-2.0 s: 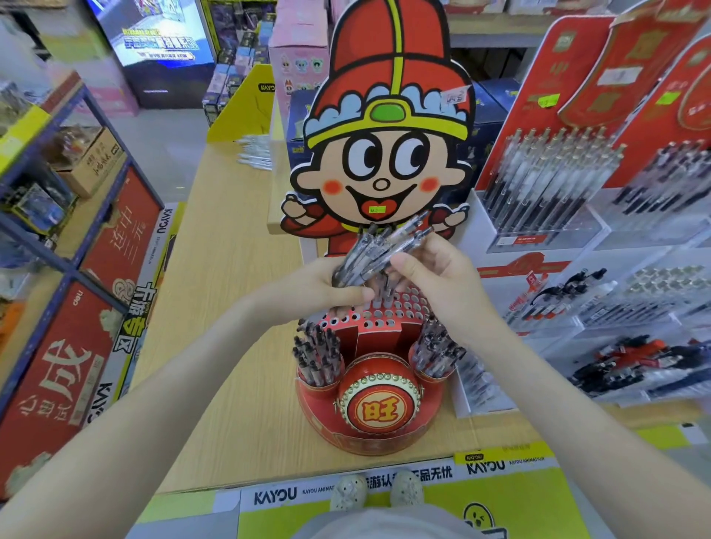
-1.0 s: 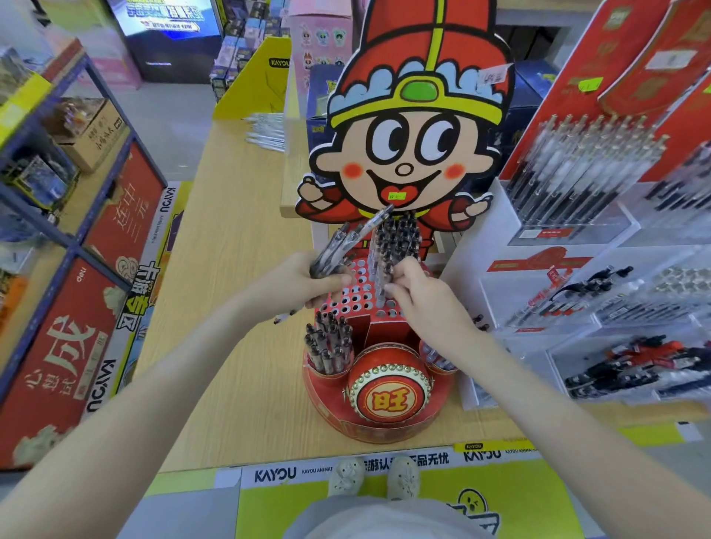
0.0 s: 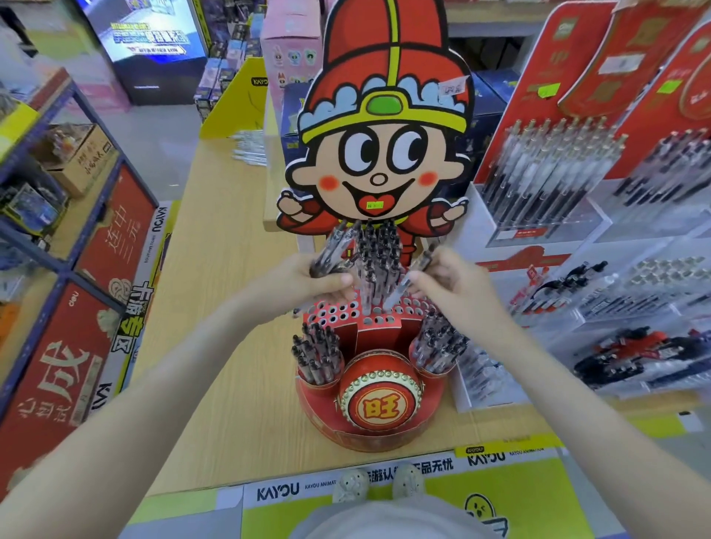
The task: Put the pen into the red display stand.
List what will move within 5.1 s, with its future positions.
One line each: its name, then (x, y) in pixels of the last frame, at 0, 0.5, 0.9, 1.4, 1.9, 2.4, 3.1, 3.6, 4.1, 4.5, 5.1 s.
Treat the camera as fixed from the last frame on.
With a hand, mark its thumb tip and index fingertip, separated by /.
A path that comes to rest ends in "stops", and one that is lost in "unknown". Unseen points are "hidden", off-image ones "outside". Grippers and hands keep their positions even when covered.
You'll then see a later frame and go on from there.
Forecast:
bunch of black pens: (332, 251) (326, 253) (334, 232) (358, 232) (346, 251) (353, 259) (346, 264) (343, 265) (354, 269) hidden hidden
black gel pen: (408, 280) (381, 292) hidden hidden hidden hidden hidden hidden hidden hidden hidden
black gel pen: hidden hidden (355, 264) (390, 256) (418, 268) (425, 267) (409, 276) (394, 290) hidden hidden hidden
black gel pen: hidden hidden hidden hidden hidden hidden hidden hidden hidden (401, 282) (384, 292)
left hand: (352, 278)/(356, 283) (347, 276)/(357, 280) (365, 256)/(382, 252) (392, 257)/(402, 246) (371, 276)/(362, 286) (355, 285)/(354, 290) (352, 282)/(363, 288) (350, 285)/(360, 290) (360, 289)/(367, 296) (344, 273)/(350, 282) (341, 279)/(343, 287)
right hand: (411, 275)/(415, 276) (379, 288)/(388, 294) (368, 284)/(386, 257) (396, 283)/(395, 244) (411, 274)/(411, 271) (412, 269)/(418, 247) (393, 283)/(412, 273) (383, 305)/(396, 293) (381, 277)/(395, 257) (403, 270)/(406, 267) (388, 287)/(375, 286)

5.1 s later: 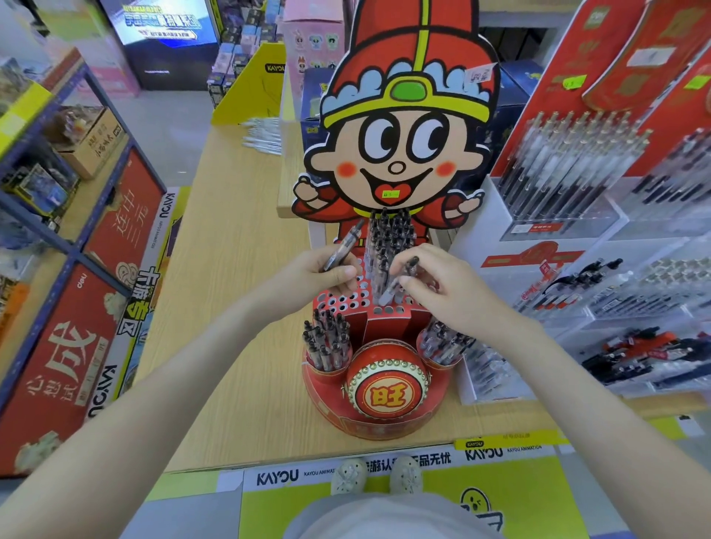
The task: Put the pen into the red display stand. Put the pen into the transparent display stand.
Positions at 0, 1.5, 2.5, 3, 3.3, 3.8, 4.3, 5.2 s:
black gel pen: (342, 249) (369, 260) (399, 288) (395, 290) hidden hidden hidden hidden
left hand: (354, 267)/(357, 275) (383, 272)/(378, 283) (388, 286)/(402, 244) (384, 289)/(393, 238) (334, 302)/(324, 261) (122, 339)/(123, 308) (99, 275)/(114, 254) (214, 136)/(222, 123)
right hand: (401, 276)/(389, 275) (378, 274)/(384, 246) (392, 290)/(400, 285) (399, 293)/(407, 281) (363, 301)/(368, 268) (138, 333)/(147, 300) (116, 287)/(138, 269) (238, 186)/(259, 186)

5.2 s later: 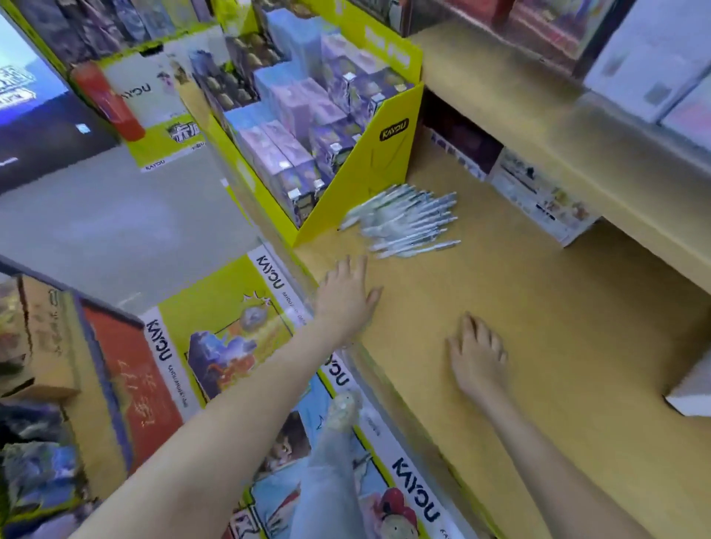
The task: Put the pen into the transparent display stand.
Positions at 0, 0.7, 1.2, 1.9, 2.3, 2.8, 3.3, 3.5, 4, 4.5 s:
pile of white pens: (404, 220) (415, 214) (429, 228) (427, 227) (420, 230) (427, 242) (419, 238) stops
bunch of white pens: hidden hidden (450, 235) (470, 274) (482, 294) (494, 311) (505, 277) (512, 278) (525, 289) (489, 277)
left hand: (378, 282)/(360, 251) (417, 217)/(395, 195) (431, 243)/(415, 212) (451, 257)/(442, 219) (442, 271)/(445, 237) (451, 271)/(453, 242) (530, 283)/(539, 256) (523, 298)/(546, 267) (541, 298)/(536, 292) (514, 286)/(506, 296)
right hand: (452, 334)/(466, 314) (446, 238)/(461, 241) (439, 214)/(448, 249) (460, 258)/(465, 259) (466, 284)/(471, 278) (482, 284)/(505, 299) (483, 281)/(491, 268) (488, 278)/(495, 272) (499, 294)/(511, 276) (472, 302)/(488, 280)

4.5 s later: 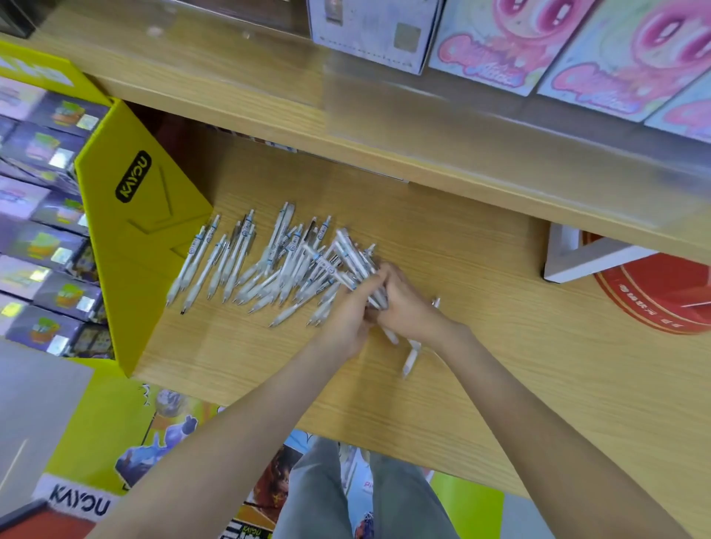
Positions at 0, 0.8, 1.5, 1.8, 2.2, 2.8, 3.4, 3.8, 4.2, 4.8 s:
bunch of white pens: (362, 272) (331, 278) (311, 289) (326, 308) (316, 301) (306, 307) (333, 301) (390, 322) (535, 373) outside
left hand: (389, 275)/(388, 278) (322, 248)/(323, 251) (325, 271)/(332, 271) (354, 296)/(344, 285) (338, 299)/(333, 289) (320, 306)/(317, 290) (361, 293)/(345, 295) (428, 315)/(394, 312) (564, 385)/(550, 377) outside
right hand: (361, 311)/(363, 273) (371, 253)/(364, 246) (365, 253)/(364, 251) (330, 275)/(348, 258) (367, 284)/(406, 256) (336, 310)/(336, 298) (352, 295)/(351, 290) (409, 311)/(418, 300) (554, 375)/(542, 367) outside

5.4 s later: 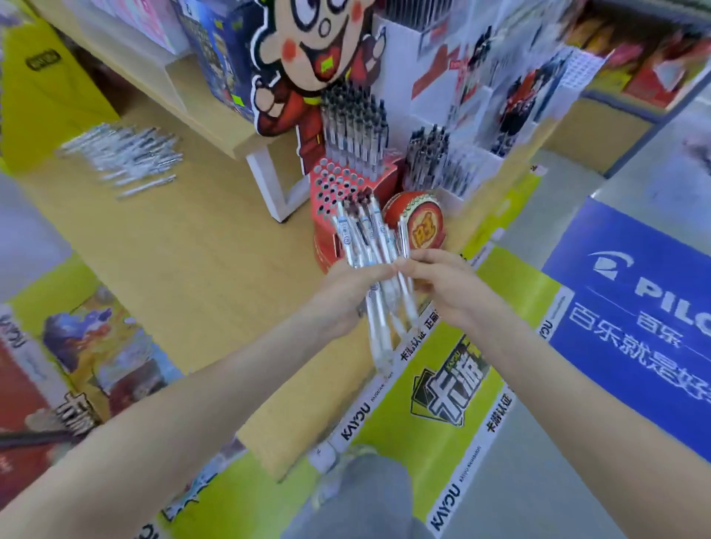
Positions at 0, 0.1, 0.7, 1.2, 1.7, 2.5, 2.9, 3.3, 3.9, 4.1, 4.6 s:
bunch of white pens: (375, 276) (397, 261) (540, 106) (605, 42) (579, 13) (588, 38) (583, 47) (580, 51) (589, 45) (588, 40) (576, 48)
white gel pen: hidden hidden (562, 93) (621, 9) (583, 10) (540, 56) (541, 55) (543, 59) (577, 36) (578, 33) (578, 28)
left hand: (409, 264)/(377, 263) (423, 252)/(391, 254) (578, 80)/(542, 99) (622, 27)/(611, 33) (588, 2)/(581, 7) (624, 2)/(551, 50) (605, 29)/(567, 45) (593, 42)/(572, 47) (613, 25)/(573, 41) (603, 34)/(587, 30) (591, 41)/(575, 46)
right hand: (392, 260)/(398, 260) (414, 249)/(419, 250) (556, 86)/(569, 84) (628, 7)/(630, 6) (590, 6)/(592, 6) (551, 49)/(550, 59) (552, 53)/(555, 62) (556, 53)/(552, 61) (585, 24)/(590, 35) (603, 19)/(600, 14) (586, 17)/(592, 19)

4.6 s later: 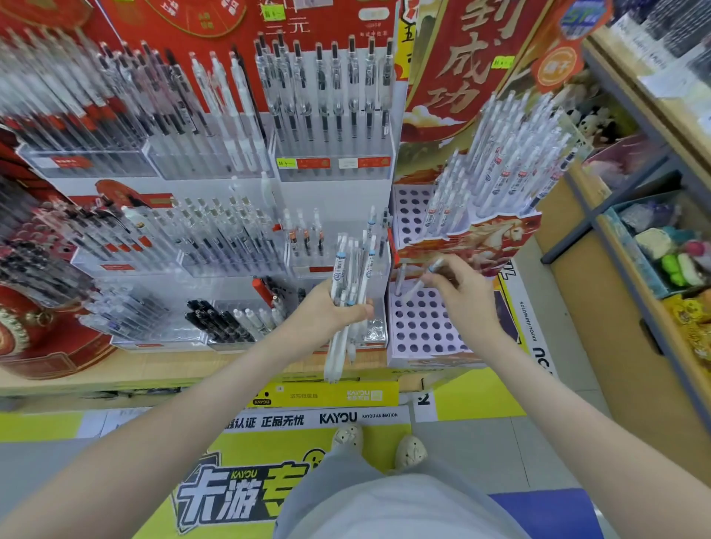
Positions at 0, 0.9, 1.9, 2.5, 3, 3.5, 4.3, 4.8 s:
bunch of white pens: (350, 300) (353, 299) (366, 305) (354, 303) (349, 300) (357, 316) (345, 315) (345, 313)
white gel pen: (422, 280) (403, 283) hidden hidden hidden hidden hidden hidden
white gel pen: hidden hidden (414, 277) (424, 285) (405, 293) hidden hidden hidden
white gel pen: hidden hidden hidden hidden hidden (394, 287) (427, 297) (414, 301)
left hand: (373, 308)/(367, 297) (376, 307)/(373, 301) (389, 300)/(396, 288) (378, 301)/(378, 290) (374, 299)/(371, 293) (388, 316)/(390, 303) (370, 315)/(367, 311) (371, 309)/(368, 303)
right hand: (426, 275)/(430, 283) (404, 290)/(405, 293) (414, 266)/(410, 263) (421, 287)/(425, 282) (398, 305)/(412, 308) (387, 285)/(388, 282) (429, 297)/(422, 298) (416, 301)/(414, 301)

